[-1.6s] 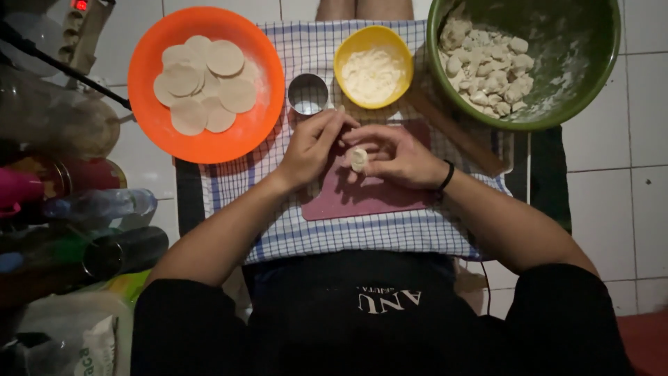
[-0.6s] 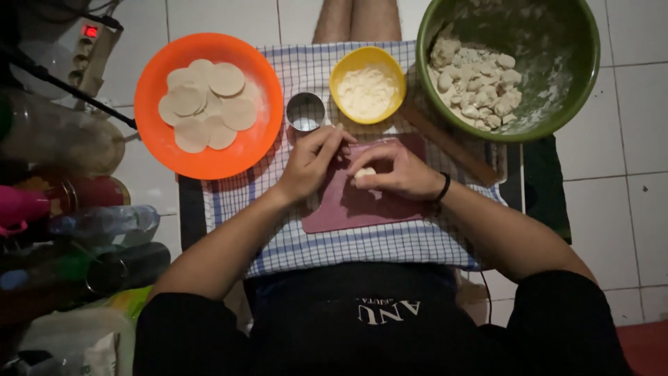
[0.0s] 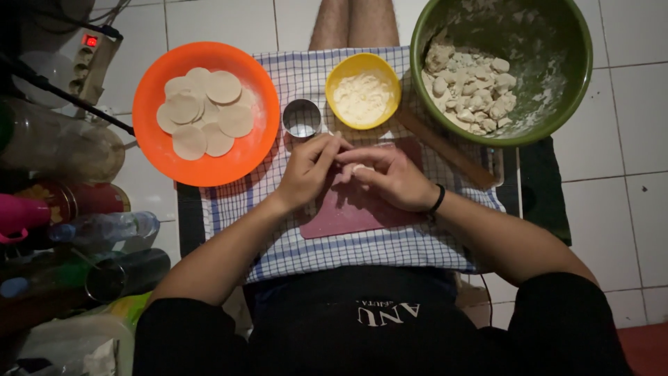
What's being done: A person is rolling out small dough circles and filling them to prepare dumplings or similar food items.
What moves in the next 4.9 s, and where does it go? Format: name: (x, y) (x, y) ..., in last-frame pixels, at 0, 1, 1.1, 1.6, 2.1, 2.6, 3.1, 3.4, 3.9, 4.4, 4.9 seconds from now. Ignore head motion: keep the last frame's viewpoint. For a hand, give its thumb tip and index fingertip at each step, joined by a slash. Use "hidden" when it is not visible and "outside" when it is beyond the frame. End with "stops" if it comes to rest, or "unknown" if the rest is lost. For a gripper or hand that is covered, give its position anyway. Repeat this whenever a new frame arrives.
small piece of dough: (359, 169) (352, 171) (354, 173) (360, 169) (346, 177) (357, 175) (352, 168) (356, 169) (359, 165) (355, 174) (359, 172)
right hand: (354, 171)/(338, 158) (350, 177)/(341, 154) (349, 186)/(342, 165) (356, 166)/(345, 173) (352, 180)/(333, 168) (357, 179)/(343, 176) (354, 166)/(331, 153) (358, 183)/(345, 130) (359, 166)/(345, 161) (358, 189)/(340, 168) (356, 175)/(348, 181)

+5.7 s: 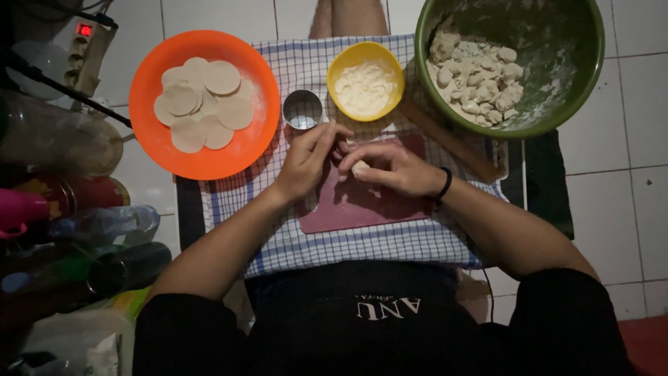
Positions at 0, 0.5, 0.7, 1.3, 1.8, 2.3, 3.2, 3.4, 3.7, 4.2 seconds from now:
small piece of dough: (360, 167) (356, 171) (354, 173) (347, 179) (355, 170) (358, 171) (356, 171) (345, 180) (351, 177) (354, 184)
right hand: (356, 174)/(343, 171) (351, 176)/(342, 179) (359, 178)/(371, 202) (350, 185)/(333, 161) (347, 181)/(336, 169) (350, 177)/(335, 155) (354, 181)/(344, 168) (348, 185)/(331, 166) (351, 198)/(333, 172) (349, 192)/(337, 189)

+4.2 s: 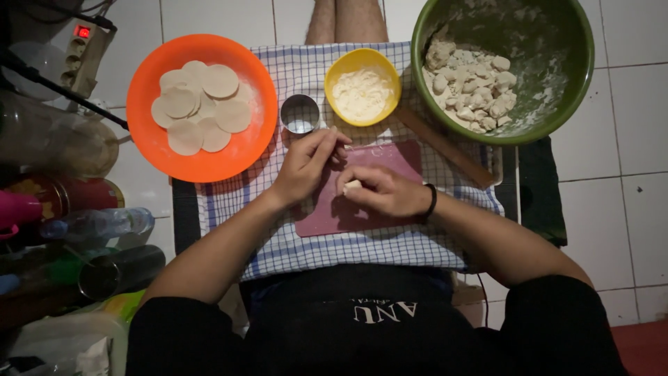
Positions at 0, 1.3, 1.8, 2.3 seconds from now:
right hand: (347, 194)/(335, 191) (339, 193)/(329, 196) (344, 211)/(339, 196) (351, 188)/(342, 188)

